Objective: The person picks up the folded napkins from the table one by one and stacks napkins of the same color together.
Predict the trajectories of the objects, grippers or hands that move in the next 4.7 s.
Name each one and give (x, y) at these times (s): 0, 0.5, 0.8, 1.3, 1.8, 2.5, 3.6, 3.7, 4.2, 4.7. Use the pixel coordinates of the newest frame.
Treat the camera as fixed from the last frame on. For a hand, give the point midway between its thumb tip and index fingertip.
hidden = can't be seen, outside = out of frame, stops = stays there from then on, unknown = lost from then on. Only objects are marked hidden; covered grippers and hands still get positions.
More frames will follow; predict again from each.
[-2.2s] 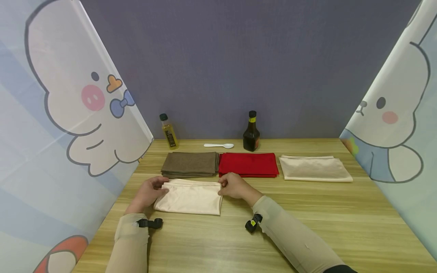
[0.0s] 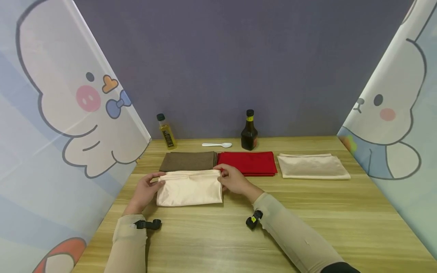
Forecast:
folded cream satin napkin: (190, 188) (195, 182) (199, 180) (213, 177) (228, 170) (241, 165) (265, 160) (267, 160) (278, 160) (286, 161)
left hand: (161, 180) (163, 175) (168, 173) (181, 171) (196, 165) (210, 160) (233, 158) (235, 157) (248, 158) (256, 159)
right hand: (213, 176) (219, 170) (224, 167) (238, 163) (253, 156) (268, 149) (293, 143) (295, 143) (307, 143) (315, 145)

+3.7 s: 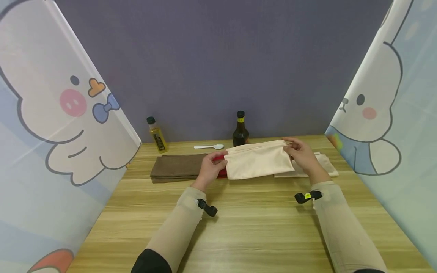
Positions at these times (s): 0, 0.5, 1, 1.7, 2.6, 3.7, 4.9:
folded cream satin napkin: (259, 160) (269, 160) (278, 161) (284, 165) (289, 164) (298, 164) (298, 164)
left hand: (227, 159) (240, 159) (248, 160) (255, 163) (264, 163) (276, 175) (281, 177)
right hand: (286, 142) (297, 142) (304, 144) (309, 148) (318, 151) (331, 155) (333, 160)

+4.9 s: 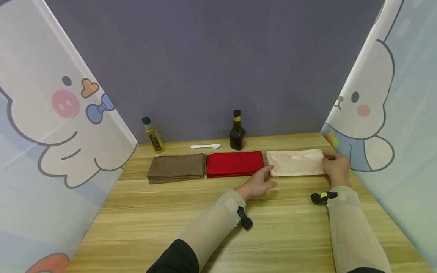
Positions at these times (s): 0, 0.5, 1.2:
left hand: (278, 176) (277, 175) (260, 173)
right hand: (329, 158) (329, 158) (313, 142)

